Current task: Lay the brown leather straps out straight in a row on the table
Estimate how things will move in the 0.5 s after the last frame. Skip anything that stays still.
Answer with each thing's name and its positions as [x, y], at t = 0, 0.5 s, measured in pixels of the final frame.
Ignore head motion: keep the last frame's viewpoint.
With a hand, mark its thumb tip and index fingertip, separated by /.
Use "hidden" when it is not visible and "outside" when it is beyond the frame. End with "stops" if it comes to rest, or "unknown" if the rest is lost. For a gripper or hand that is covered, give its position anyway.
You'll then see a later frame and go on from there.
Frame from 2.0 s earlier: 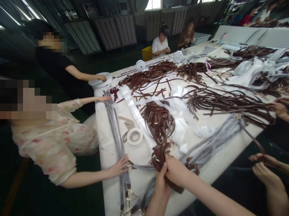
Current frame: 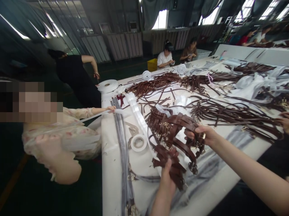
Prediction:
bundle of brown leather straps: [177, 147] [188, 155]
left hand: [170, 159]/[172, 153] [180, 171]/[177, 166]
right hand: [194, 133]/[188, 129] [221, 144]/[207, 137]

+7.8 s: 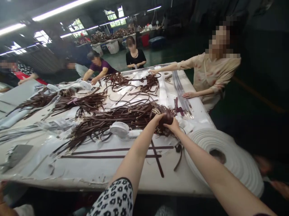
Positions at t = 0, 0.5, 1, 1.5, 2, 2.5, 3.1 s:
bundle of brown leather straps: [163, 115] [161, 122] [160, 124] stops
brown leather strap with gold clasp: hidden hidden [146, 130] [142, 140] [173, 190] outside outside
left hand: [167, 112]/[167, 113] [157, 127]/[155, 125] [150, 132]/[146, 130] [147, 144]/[146, 145] outside outside outside
right hand: [164, 123]/[171, 115] [171, 136]/[172, 132] [180, 181]/[178, 178] [174, 195]/[173, 193] [160, 158]/[154, 153] outside [175, 182]/[176, 177]

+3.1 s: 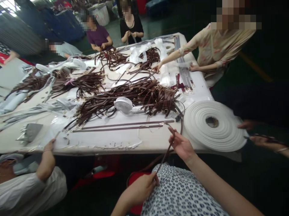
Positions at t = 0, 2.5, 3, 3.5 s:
brown leather strap with gold clasp: [162, 162] hidden hidden [122, 134]

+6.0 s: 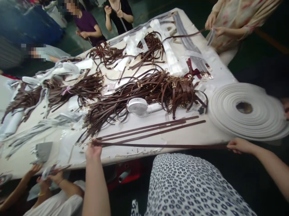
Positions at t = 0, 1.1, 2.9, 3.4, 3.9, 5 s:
brown leather strap with gold clasp: [151, 134] [151, 134] [137, 140] [139, 131] stops
brown leather strap with gold clasp: [160, 146] [151, 143] [149, 146] [149, 146] [147, 147] [136, 129]
left hand: [90, 138]/[93, 138] [115, 149]/[109, 151] [108, 144]/[103, 144] [107, 148]/[102, 149] [103, 153]/[102, 155] [132, 131]/[127, 128]

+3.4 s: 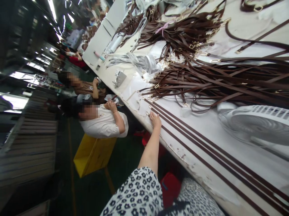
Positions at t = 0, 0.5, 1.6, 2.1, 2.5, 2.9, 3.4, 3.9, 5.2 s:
brown leather strap with gold clasp: [201, 164] [204, 166] [230, 151] [251, 179] stops
left hand: [158, 116]/[153, 113] [152, 116]/[150, 117] [202, 133]/[197, 121] outside unknown

